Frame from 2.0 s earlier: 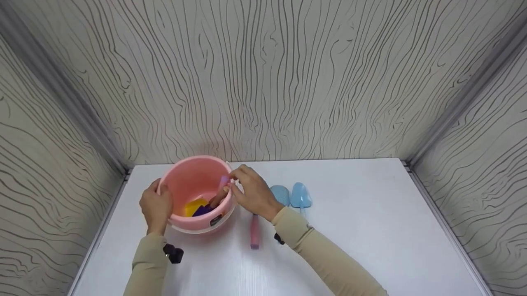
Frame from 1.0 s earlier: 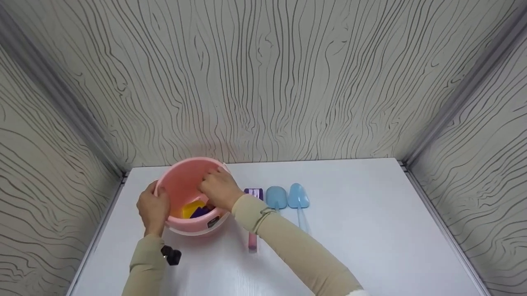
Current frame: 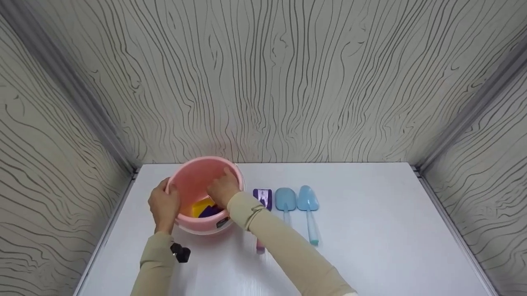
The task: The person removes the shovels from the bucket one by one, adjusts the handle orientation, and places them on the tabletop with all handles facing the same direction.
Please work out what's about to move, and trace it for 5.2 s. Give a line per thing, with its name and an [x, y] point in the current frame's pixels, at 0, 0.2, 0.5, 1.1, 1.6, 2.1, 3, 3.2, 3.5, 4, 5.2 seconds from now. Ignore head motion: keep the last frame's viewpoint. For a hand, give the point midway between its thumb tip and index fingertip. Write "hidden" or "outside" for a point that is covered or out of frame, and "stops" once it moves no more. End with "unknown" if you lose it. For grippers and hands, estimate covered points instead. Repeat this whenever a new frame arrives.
dark blue pointed shovel with wooden handle: hidden hidden [208, 210] [207, 208] [209, 199] [214, 188] [268, 162] [286, 161] [307, 165] [324, 172] [337, 194]
right hand: [225, 205] [224, 205] [223, 203] [219, 205] [220, 203] [225, 195] [284, 176] [300, 177] [319, 179] [336, 187] [348, 212]

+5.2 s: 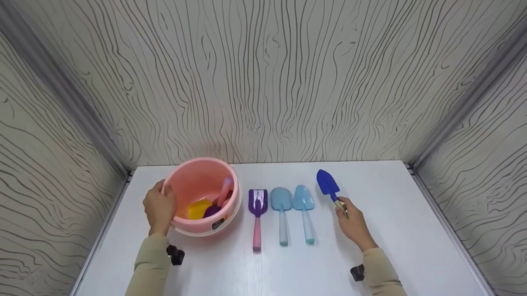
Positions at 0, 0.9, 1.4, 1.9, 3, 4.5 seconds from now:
dark blue pointed shovel with wooden handle: [332, 192] [331, 207] [331, 208] [329, 208] [324, 197] [330, 210]
right hand: [343, 210] [342, 221] [341, 222] [338, 223] [325, 207] [225, 197]

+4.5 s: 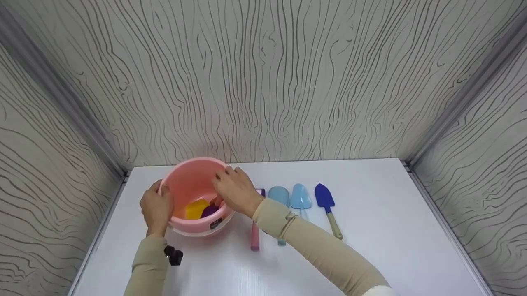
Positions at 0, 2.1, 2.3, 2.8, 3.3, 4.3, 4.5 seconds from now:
purple shovel with pink handle: [212, 209] [208, 208] [208, 206] [208, 191] [222, 178] [267, 164] [274, 164]
right hand: [222, 197] [219, 205] [220, 202] [221, 192] [232, 184] [280, 174] [287, 174]

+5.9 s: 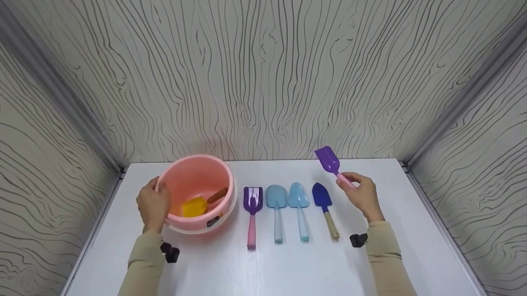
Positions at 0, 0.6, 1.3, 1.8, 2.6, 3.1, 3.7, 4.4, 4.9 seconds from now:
purple shovel with pink handle: [335, 170] [349, 183] [353, 196] [350, 201] [348, 202] [347, 203] [346, 203] [342, 194] [344, 203]
right hand: [345, 185] [358, 197] [362, 209] [359, 212] [357, 213] [356, 216] [356, 218] [351, 201] [311, 181]

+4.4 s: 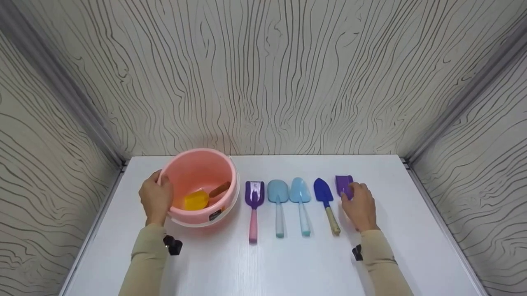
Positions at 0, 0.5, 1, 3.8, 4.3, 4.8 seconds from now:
yellow shovel with wooden handle: [207, 197] [207, 197] [207, 197] hidden [200, 200] [197, 196]
right hand: [352, 196] [313, 176] [274, 172] unknown

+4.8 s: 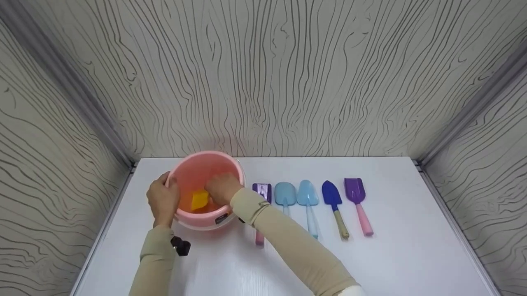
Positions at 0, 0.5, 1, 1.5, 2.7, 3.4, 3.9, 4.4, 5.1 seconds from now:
yellow shovel with wooden handle: [203, 198] [206, 200] [207, 200] [207, 201] [236, 173] [261, 170] [293, 165] [327, 168] [363, 174]
right hand: [215, 202] [218, 199] [223, 201] [219, 198] [250, 179] [275, 180] [306, 177] [339, 182] [374, 188]

